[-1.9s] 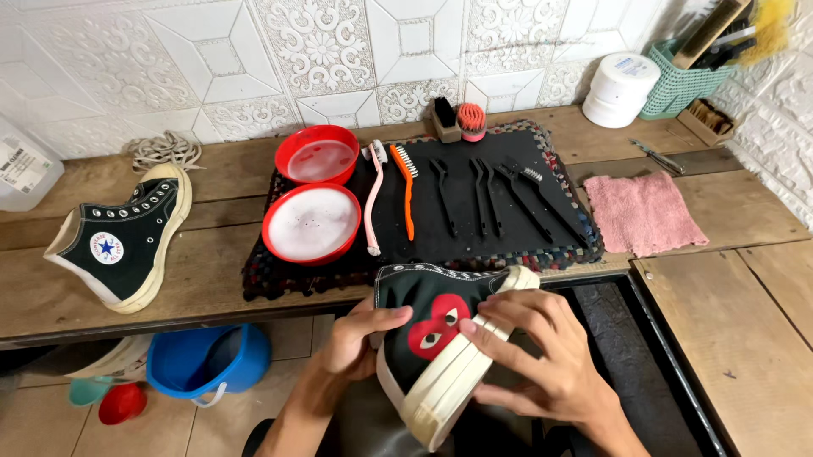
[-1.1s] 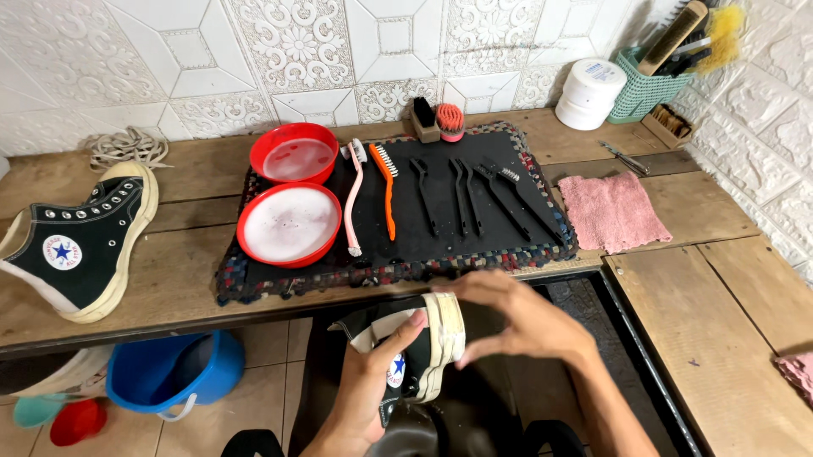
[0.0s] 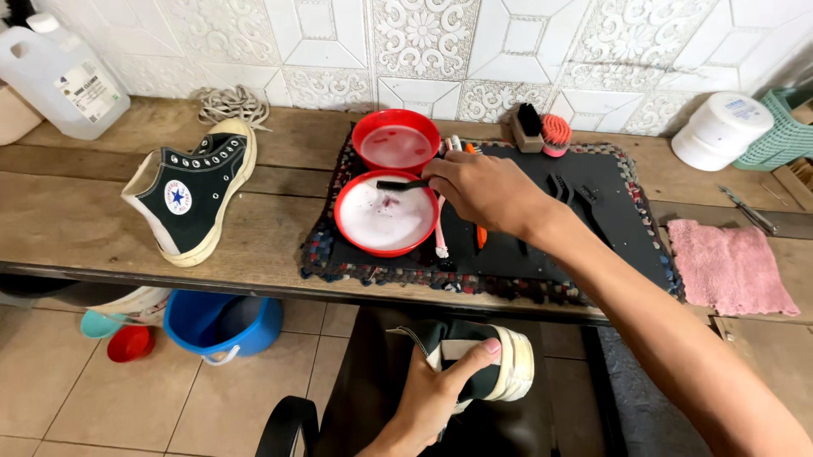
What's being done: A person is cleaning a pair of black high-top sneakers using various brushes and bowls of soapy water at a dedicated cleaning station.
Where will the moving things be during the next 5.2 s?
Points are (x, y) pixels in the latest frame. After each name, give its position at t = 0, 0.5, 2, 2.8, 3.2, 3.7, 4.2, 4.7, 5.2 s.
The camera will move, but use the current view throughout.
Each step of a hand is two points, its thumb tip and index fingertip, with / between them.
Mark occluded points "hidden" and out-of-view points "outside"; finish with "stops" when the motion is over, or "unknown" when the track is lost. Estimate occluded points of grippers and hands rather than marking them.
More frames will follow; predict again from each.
black high-top sneaker with red heart logo: (467, 359) (475, 370) (486, 374) (476, 373) (472, 373) (471, 379) (474, 380) (473, 379) (468, 375)
black detailing brush: (429, 183) (580, 315) (615, 367) (615, 346) (608, 375) (616, 356) (621, 367) (610, 387) (622, 388)
left hand: (495, 343)/(486, 327) (506, 368)/(507, 372) (511, 369)/(514, 366) (497, 366)/(494, 363) (496, 369)/(494, 361) (490, 378)/(487, 368) (490, 372)/(488, 364) (493, 374)/(490, 369) (486, 368)/(484, 362)
right hand: (437, 188)/(433, 184) (551, 324)/(573, 307) (549, 396)/(588, 367) (557, 376)/(586, 351) (547, 390)/(592, 370) (556, 388)/(592, 374) (551, 365)/(602, 359) (556, 378)/(586, 362) (551, 397)/(598, 376)

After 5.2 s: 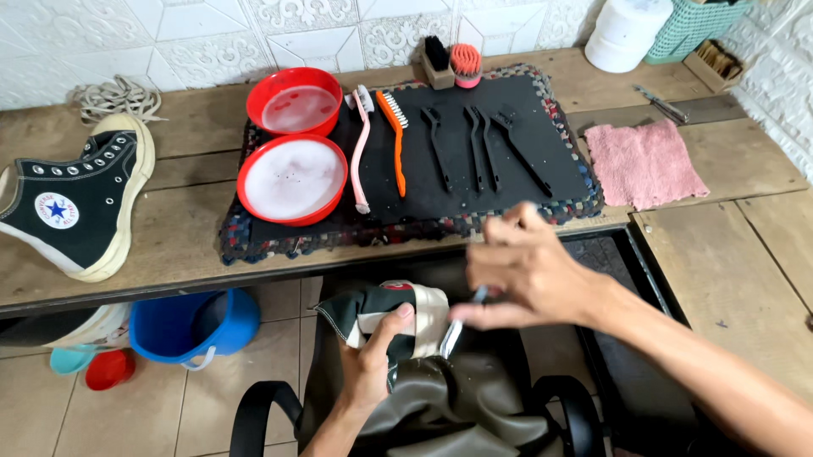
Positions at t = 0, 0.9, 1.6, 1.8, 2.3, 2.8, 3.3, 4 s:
black detailing brush: (480, 294) (479, 295) (472, 305) (463, 312) (477, 295) (479, 175) (333, 165) (460, 231)
left hand: (406, 310)/(405, 306) (404, 297)/(393, 290) (409, 294)/(405, 293) (410, 290)/(402, 286) (404, 289)/(389, 280) (392, 302)/(385, 299) (416, 336)/(411, 294) (408, 268)/(418, 248)
right hand: (449, 321)/(494, 291) (448, 316)/(496, 288) (442, 316)/(492, 290) (440, 317)/(490, 292) (446, 317)/(493, 290) (475, 179)/(495, 174) (340, 166)/(322, 157) (432, 248)/(464, 224)

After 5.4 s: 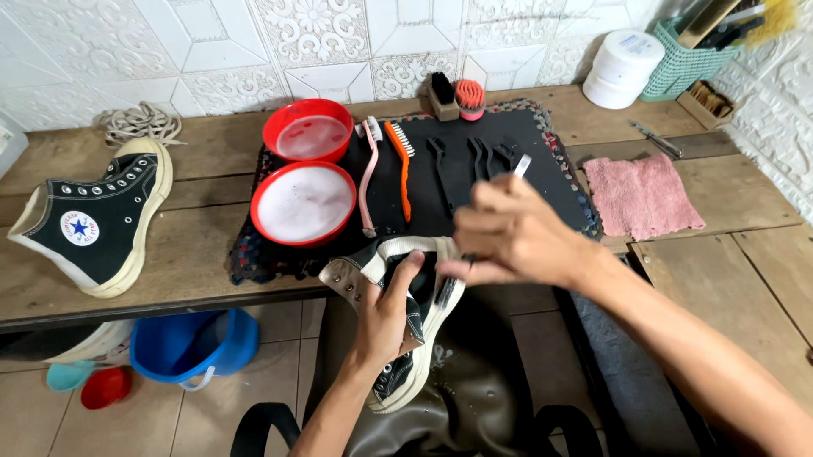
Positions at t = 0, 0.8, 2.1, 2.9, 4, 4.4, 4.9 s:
black high-top sneaker with red heart logo: (406, 311) (411, 305) (395, 313) (395, 321) (391, 322) (391, 324) (385, 317)
black detailing brush: (473, 244) (478, 204) (463, 246) (472, 226) (464, 247) (470, 247) (464, 260)
left hand: (424, 239)/(406, 231) (419, 248)/(404, 234) (403, 270)/(399, 252) (401, 279)/(389, 251) (399, 274)/(393, 256) (394, 271)/(390, 254) (389, 274)/(395, 262)
right hand: (443, 264)/(485, 255) (442, 216)/(481, 219) (433, 233)/(464, 242) (435, 242)/(473, 255) (436, 242)/(472, 258) (452, 218)/(483, 241) (443, 233)/(477, 250)

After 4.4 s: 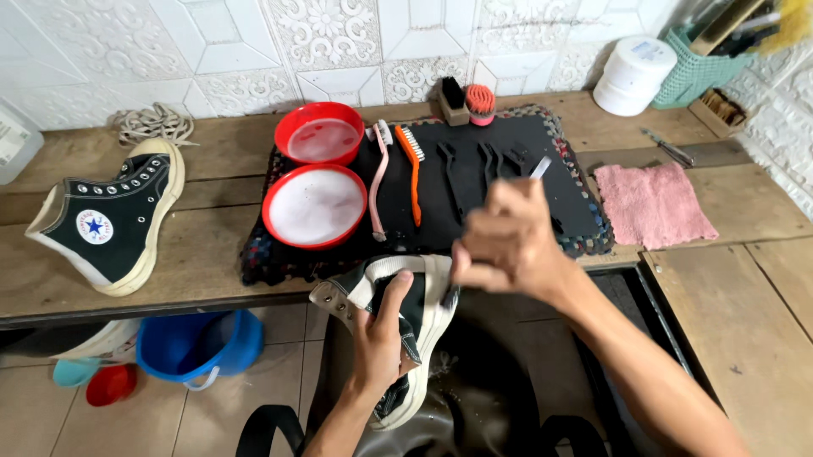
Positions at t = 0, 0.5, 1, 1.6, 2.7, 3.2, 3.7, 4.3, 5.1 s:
black high-top sneaker with red heart logo: (399, 328) (393, 320) (397, 324) (398, 334) (401, 318) (419, 325) (393, 326) (411, 324) (414, 331)
black detailing brush: (480, 251) (474, 264) (479, 249) (515, 256) (379, 116) (350, 123) (359, 170) (498, 251) (503, 239)
left hand: (402, 274)/(398, 257) (397, 277)/(403, 265) (404, 285)/(411, 274) (400, 292)/(399, 275) (433, 376)/(419, 291) (430, 378)/(461, 370) (395, 291)/(383, 324) (428, 268)/(425, 257) (433, 273)/(430, 295)
right hand: (462, 221)/(493, 245) (454, 237)/(487, 254) (472, 217)/(499, 249) (495, 239)/(522, 279) (381, 122)/(376, 108) (360, 120)/(352, 122) (383, 173)/(371, 163) (473, 293)/(485, 267) (479, 285)/(488, 257)

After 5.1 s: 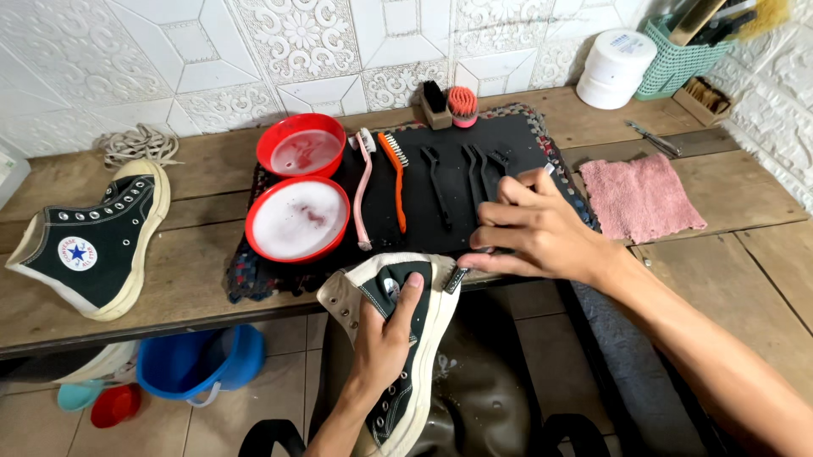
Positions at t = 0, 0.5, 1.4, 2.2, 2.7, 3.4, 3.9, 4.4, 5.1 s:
black detailing brush: (484, 246) (476, 258) (476, 257) (480, 250) (464, 285) (476, 270) (493, 237) (481, 255) (471, 286)
left hand: (417, 283)/(416, 305) (419, 285)/(413, 308) (411, 288)/(414, 277) (419, 290)/(419, 302) (416, 285)/(410, 267) (420, 287)/(423, 288) (418, 293)/(420, 283) (409, 288)/(415, 288) (419, 281)/(416, 268)
right hand: (461, 294)/(471, 265) (456, 308)/(463, 277) (449, 281)/(470, 259) (449, 296)/(472, 273) (438, 320)/(457, 298) (445, 285)/(469, 267) (464, 256)/(490, 242) (448, 299)/(480, 282) (439, 288)/(476, 275)

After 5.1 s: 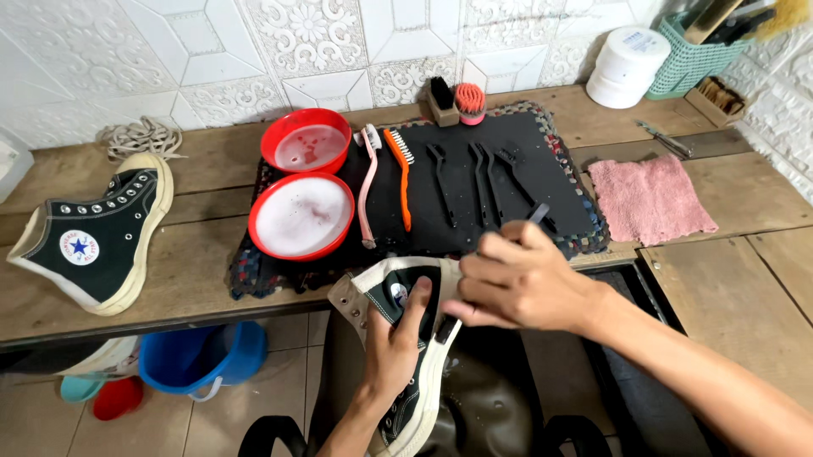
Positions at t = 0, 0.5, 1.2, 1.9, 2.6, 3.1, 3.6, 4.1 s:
black high-top sneaker with red heart logo: (406, 348) (404, 348) (402, 346) (402, 336) (399, 329) (409, 319) (405, 321) (407, 325)
black detailing brush: (478, 289) (494, 262) (498, 248) (353, 133) (322, 113) (346, 140) (324, 175) (351, 176)
left hand: (424, 283)/(420, 269) (420, 284)/(424, 279) (414, 281)/(408, 259) (400, 280)/(398, 261) (400, 278)/(400, 269) (406, 274)/(407, 262) (402, 277)/(400, 266) (402, 279)/(396, 262)
right hand: (445, 290)/(482, 278) (458, 260)/(496, 257) (460, 248)/(497, 252) (371, 130)/(361, 127) (328, 118)/(330, 115) (350, 146)/(345, 135) (340, 169)/(330, 164) (358, 192)/(344, 178)

